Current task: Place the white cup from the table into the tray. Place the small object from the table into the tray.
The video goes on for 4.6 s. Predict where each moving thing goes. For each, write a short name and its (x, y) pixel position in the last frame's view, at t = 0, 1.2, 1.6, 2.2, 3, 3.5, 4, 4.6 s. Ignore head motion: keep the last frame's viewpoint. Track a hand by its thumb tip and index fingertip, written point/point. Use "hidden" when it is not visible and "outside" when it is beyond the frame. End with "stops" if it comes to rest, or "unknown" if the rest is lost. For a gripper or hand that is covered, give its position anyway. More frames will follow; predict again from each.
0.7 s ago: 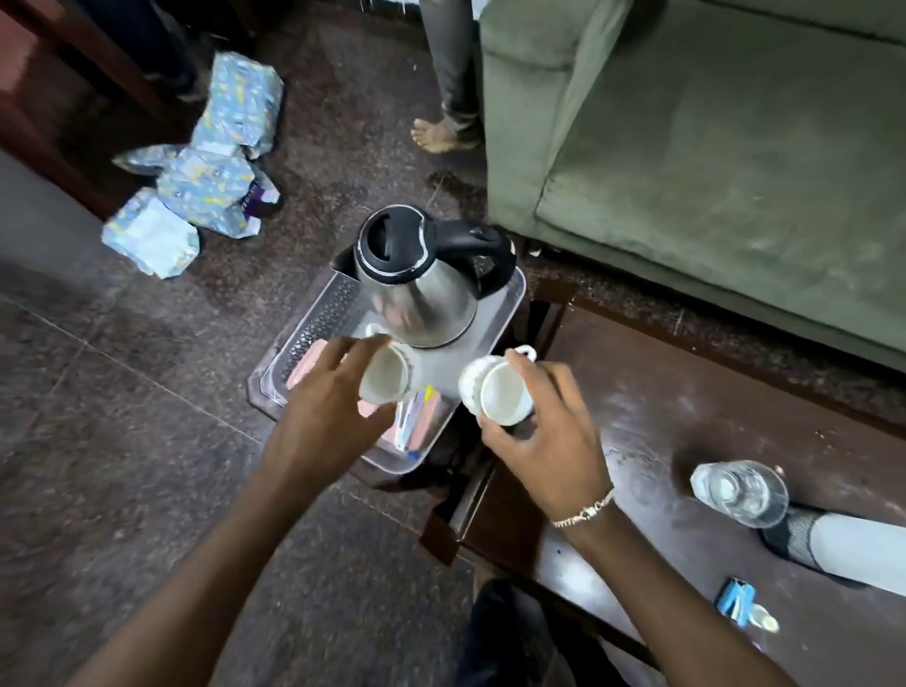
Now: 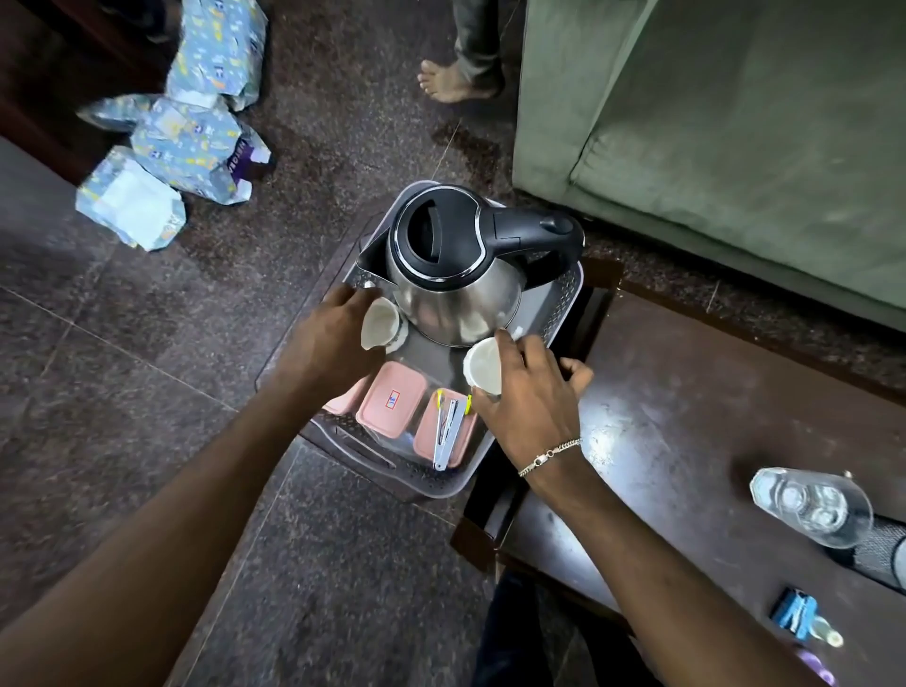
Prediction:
small blue stapler: (796, 613) (796, 613) (801, 617) (809, 623) (641, 512) (392, 406) (386, 398) (381, 401)
small cream-capped bottle: (827, 632) (827, 632) (825, 630) (822, 628) (698, 528) (430, 400) (397, 382) (399, 382)
left hand: (388, 354)/(380, 294) (545, 447)/(528, 370) (757, 599)/(759, 519) (816, 647)/(824, 601) (659, 549)/(652, 491) (412, 420)/(384, 373) (392, 414)/(376, 377) (479, 453)/(460, 408)
right hand: (477, 395)/(504, 334) (604, 476)/(646, 417) (800, 607)/(842, 568) (818, 651)/(826, 623) (695, 546)/(703, 530) (437, 416)/(437, 394) (401, 396)/(402, 376) (529, 475)/(540, 446)

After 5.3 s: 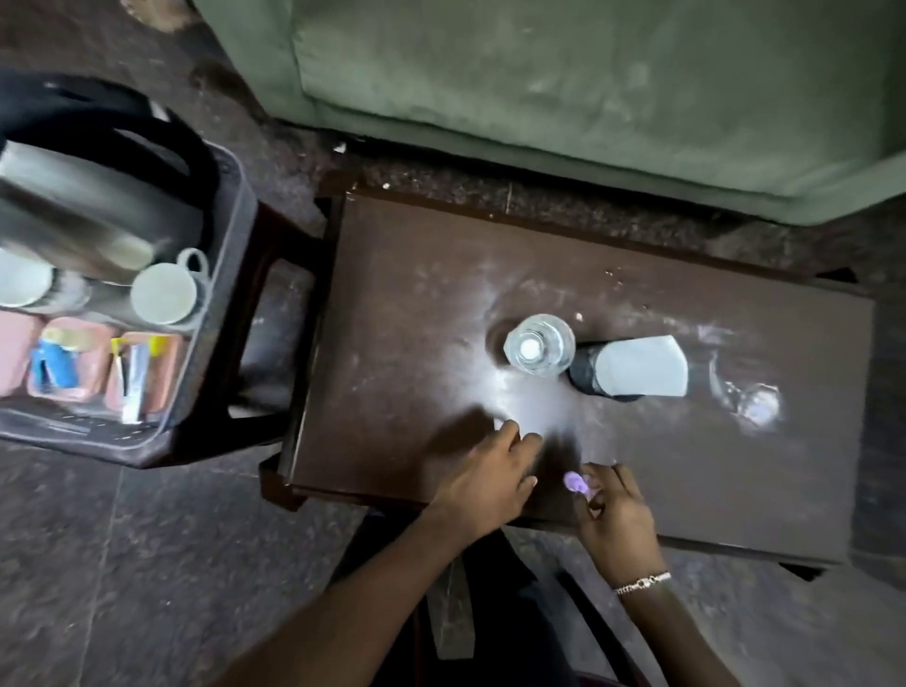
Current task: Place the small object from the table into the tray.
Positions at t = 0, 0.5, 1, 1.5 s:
small purple bottle: (578, 484) (577, 485) (507, 435) (206, 355)
left hand: (532, 477)/(533, 444) (566, 484)/(572, 467) (500, 445)/(500, 427) (174, 375)/(166, 353)
right hand: (579, 504)/(578, 476) (581, 495)/(581, 477) (508, 456)/(506, 436) (169, 371)/(157, 353)

